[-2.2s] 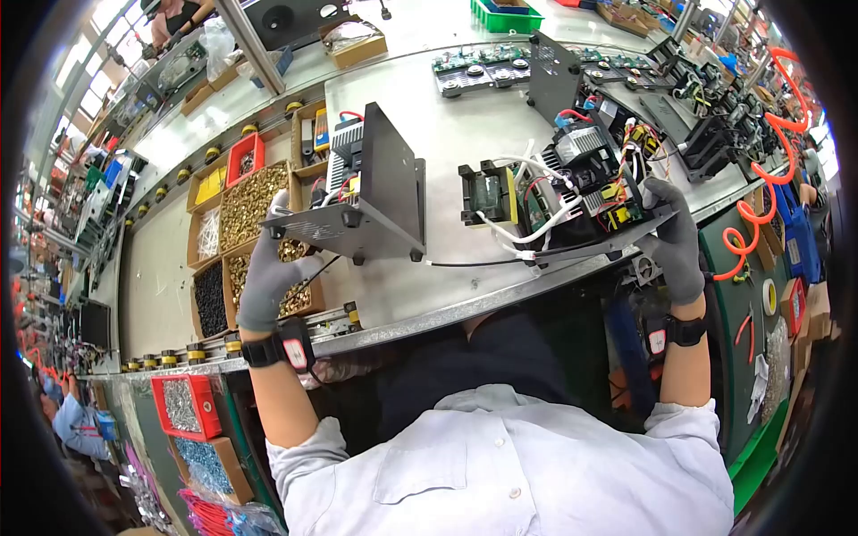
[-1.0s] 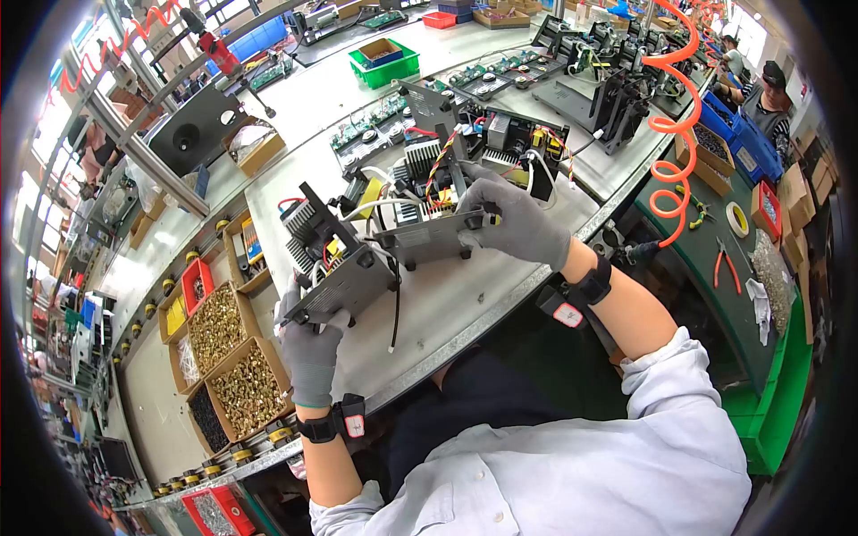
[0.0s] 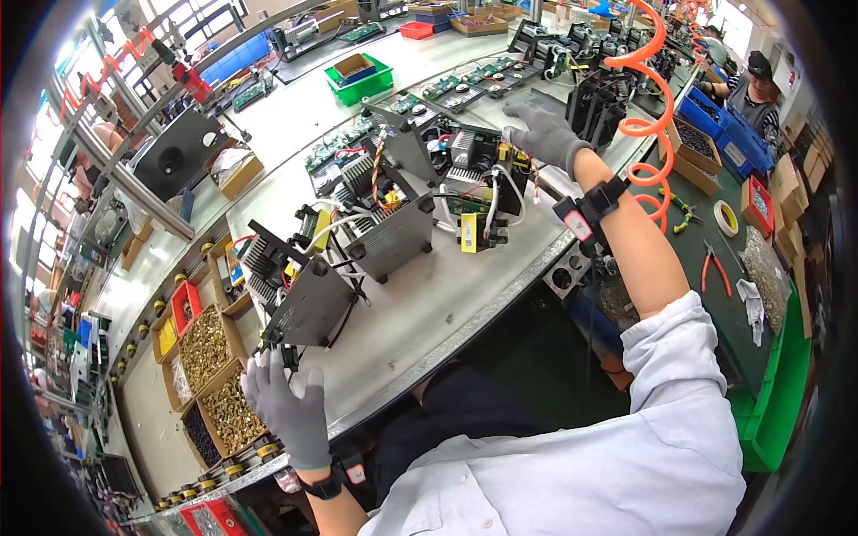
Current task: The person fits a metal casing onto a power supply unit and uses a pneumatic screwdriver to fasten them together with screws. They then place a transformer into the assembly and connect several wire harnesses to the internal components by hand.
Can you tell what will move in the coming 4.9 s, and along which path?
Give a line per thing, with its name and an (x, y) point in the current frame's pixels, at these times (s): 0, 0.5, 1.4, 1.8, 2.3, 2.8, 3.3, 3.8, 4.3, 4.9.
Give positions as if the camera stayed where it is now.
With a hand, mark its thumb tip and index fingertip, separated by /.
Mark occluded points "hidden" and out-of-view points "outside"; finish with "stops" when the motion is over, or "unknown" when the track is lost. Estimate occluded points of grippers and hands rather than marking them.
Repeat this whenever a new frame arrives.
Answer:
black metal casing with fan: (550, 107) (542, 102) (550, 171) (543, 359) (483, 326) (497, 330) (532, 232) (545, 195) (546, 209) (526, 224)
power supply board with heatsinks and wires: (483, 163) (483, 163) (483, 163) (483, 163) (483, 163) (492, 160) (517, 87) (525, 127) (539, 152) (519, 158)
yellow and black transformer: (476, 230) (476, 230) (476, 230) (476, 230) (476, 230) (476, 230) (481, 151) (472, 185) (488, 119) (459, 150)
left hand: (306, 374)/(277, 356) (444, 350)/(434, 334) (469, 333)/(408, 306) (513, 392)/(515, 381) (472, 372)/(467, 368) (469, 374)/(478, 364) (525, 275)/(526, 263) (490, 198)/(483, 193) (486, 137)/(462, 117) (454, 161)/(447, 148)
right hand: (505, 130)/(510, 111) (523, 143)/(529, 140) (663, 301)/(654, 295) (627, 375)/(609, 354) (559, 186)/(561, 152) (500, 161)/(496, 129) (527, 89)/(537, 77) (546, 141)/(548, 108) (547, 155)/(542, 143) (546, 240)/(555, 227)

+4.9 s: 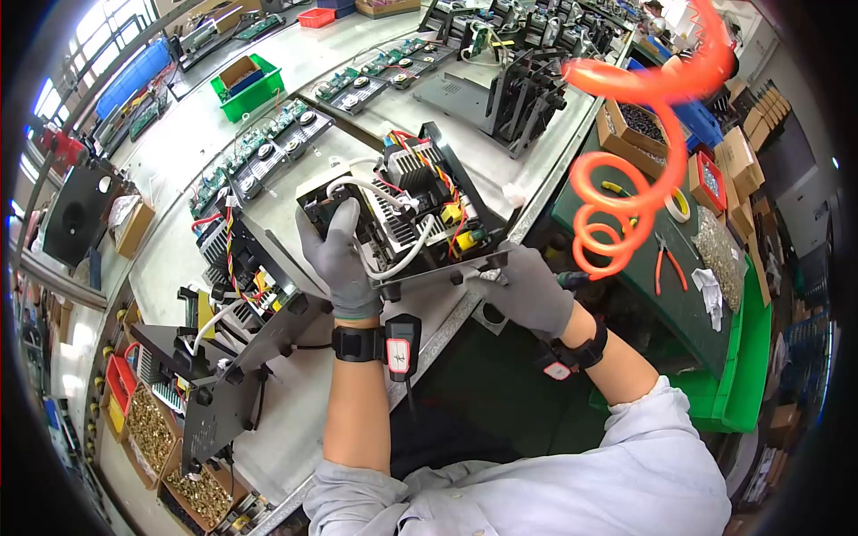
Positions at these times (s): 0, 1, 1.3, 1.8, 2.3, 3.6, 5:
black metal casing with fan: (442, 272) (473, 260) (469, 266) (509, 302) (483, 243) (449, 185) (429, 247)
power supply board with heatsinks and wires: (422, 198) (422, 198) (413, 185) (331, 343) stops
yellow and black transformer: (331, 212) (338, 213) (337, 216) (346, 211) (330, 208) hidden (339, 288)
left hand: (338, 207)/(328, 186) (355, 219)/(324, 188) (356, 232)/(315, 197) (363, 227)/(323, 191) (352, 221)/(323, 191) outside (240, 532)/(230, 515)
right hand: (471, 286)/(481, 266) (522, 218)/(506, 204) (455, 193)/(459, 202) (506, 289)/(505, 252) (477, 250)/(468, 228) (495, 142)/(482, 120) (572, 310)/(571, 289)

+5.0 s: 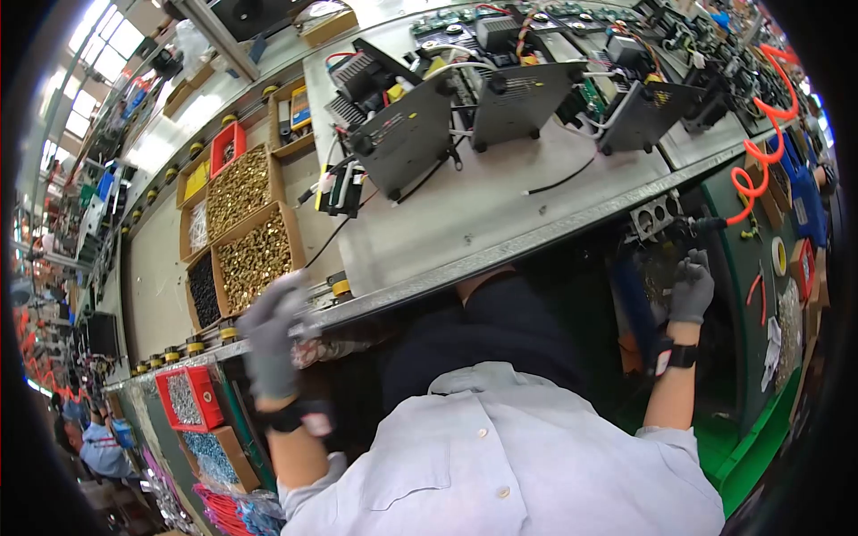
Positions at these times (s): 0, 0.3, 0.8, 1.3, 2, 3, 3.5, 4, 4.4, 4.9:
pneumatic screwdriver with orange hose: (690, 226) (690, 226) (674, 255) (547, 336) (534, 309) (507, 258) (502, 252) (539, 248) (572, 279) (553, 260)
left hand: (299, 299)/(302, 274) (478, 236)/(490, 216) (418, 212)/(421, 219) (406, 223)/(447, 227) (411, 213)/(437, 215) (349, 68)/(354, 74) (350, 64)/(360, 68) (339, 206)/(362, 213) (450, 187)/(474, 194) (420, 199)/(440, 204)
right hand: (691, 266)/(697, 249) (722, 220)/(707, 218) (673, 272)/(665, 249) (598, 404)/(554, 306) (554, 353)/(506, 275) (507, 283)/(477, 218) (498, 282)/(475, 211) (536, 248)/(500, 212) (589, 310)/(542, 245) (552, 254)/(512, 233)

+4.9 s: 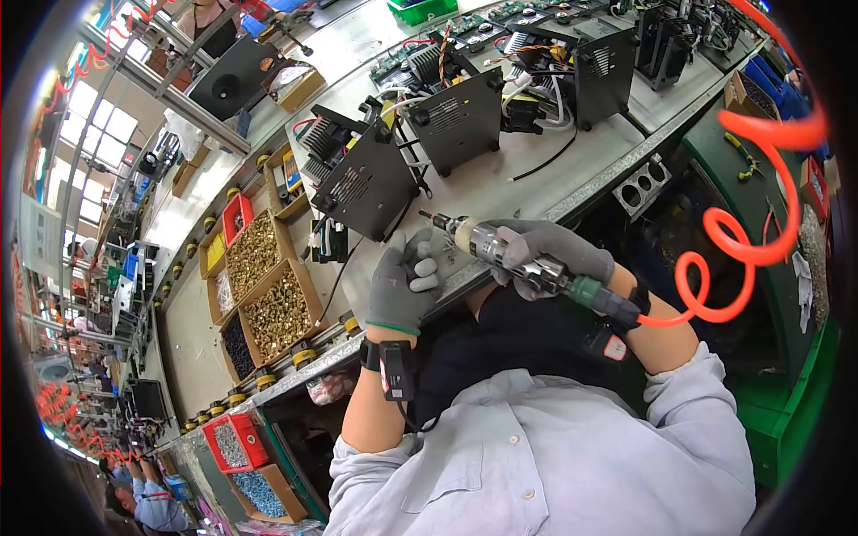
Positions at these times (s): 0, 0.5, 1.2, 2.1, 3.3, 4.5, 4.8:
pneumatic screwdriver with orange hose: (520, 260) (552, 278) (596, 275) (557, 239) (531, 223) (630, 261) (630, 266)
left hand: (398, 233)/(417, 233) (415, 204)/(437, 201) (461, 180)/(482, 188) (425, 95)/(437, 108) (427, 69)/(405, 91) (482, 157)/(503, 153) (477, 187)/(490, 189)
right hand: (510, 255)/(478, 244) (569, 299)/(513, 250) (621, 310)/(562, 243) (557, 265)/(534, 198) (527, 239)/(515, 182) (656, 303)/(600, 225) (650, 290)/(593, 227)

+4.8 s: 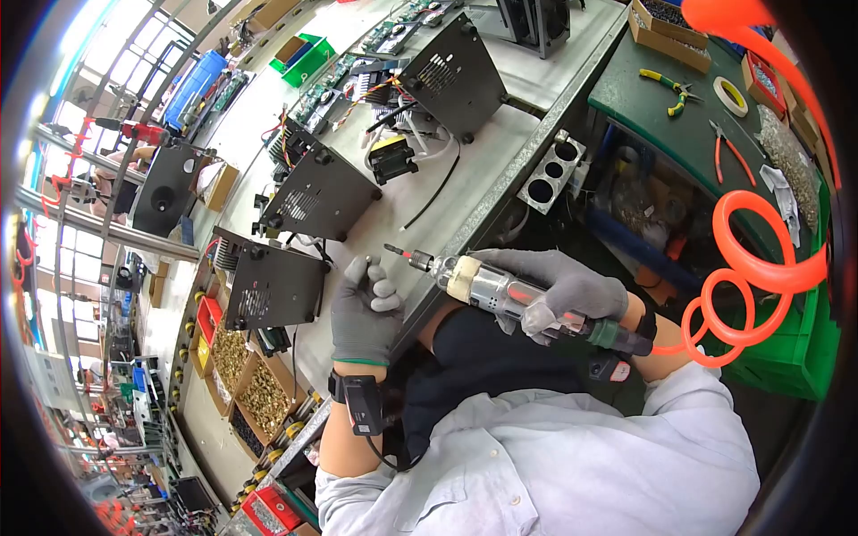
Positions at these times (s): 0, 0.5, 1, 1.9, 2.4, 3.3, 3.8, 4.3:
black metal casing with fan: (456, 78) (456, 78) (456, 78) (456, 78) (456, 78) (488, 86) (538, 96) (528, 76)
power supply board with heatsinks and wires: (385, 96) (385, 96) (385, 96) (385, 96) (385, 96) (445, 62) (478, 77) (474, 58)
pneumatic screwdriver with orange hose: (516, 300) (553, 279) (585, 220) (557, 179) (562, 48) (542, 27) (594, 50) (585, 25)
left hand: (358, 259)/(369, 257) (382, 204)/(408, 193) (423, 146)/(447, 141) (380, 109)/(407, 96) (349, 79)/(321, 30) (430, 56)/(451, 31) (449, 66)/(436, 38) (454, 43)/(448, 15)
right hand: (536, 328)/(473, 265) (591, 309)/(508, 246) (625, 266)/(547, 188) (624, 202)/(524, 186) (596, 65)/(536, 40) (553, 31)/(517, 10) (604, 55)/(584, 32) (613, 43)/(570, 18)

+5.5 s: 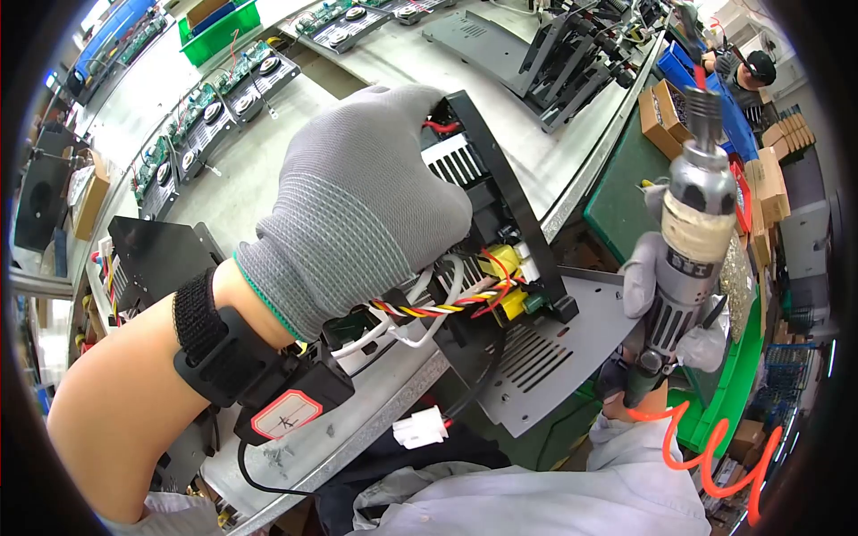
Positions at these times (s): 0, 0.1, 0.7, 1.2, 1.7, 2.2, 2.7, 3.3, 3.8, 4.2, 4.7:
black metal casing with fan: (543, 348) (540, 343) (527, 371) (545, 335) (505, 297) (491, 265) (489, 256) (500, 264) (507, 358) stops
power supply board with heatsinks and wires: (476, 228) (470, 228) (458, 212) (498, 205) (500, 182) (447, 142) (440, 117) (434, 137) (490, 198) stops
pneumatic screwdriver with orange hose: (688, 255) (690, 249) (679, 271) (678, 243) (642, 228) (672, 399) (565, 408) (605, 418) (677, 285) (649, 282) (657, 285)
left hand: (423, 184)/(421, 108) (416, 170)/(427, 81) (406, 183)/(388, 109) (456, 173)/(442, 99) (481, 164)/(462, 94) (444, 145)/(460, 89) (402, 121)/(432, 111) (428, 116)/(453, 98) (458, 277)/(443, 162) (417, 304)/(439, 183) (453, 298)/(446, 187)
right hand: (689, 361)/(620, 247) (692, 359)/(646, 200) (685, 365)/(620, 242) (683, 335)/(627, 222) (673, 267)/(635, 187) (684, 423)/(657, 360) (572, 434)/(537, 389) (614, 454)/(579, 395) (683, 349)/(687, 273) (655, 394)/(640, 209) (652, 396)/(648, 217)

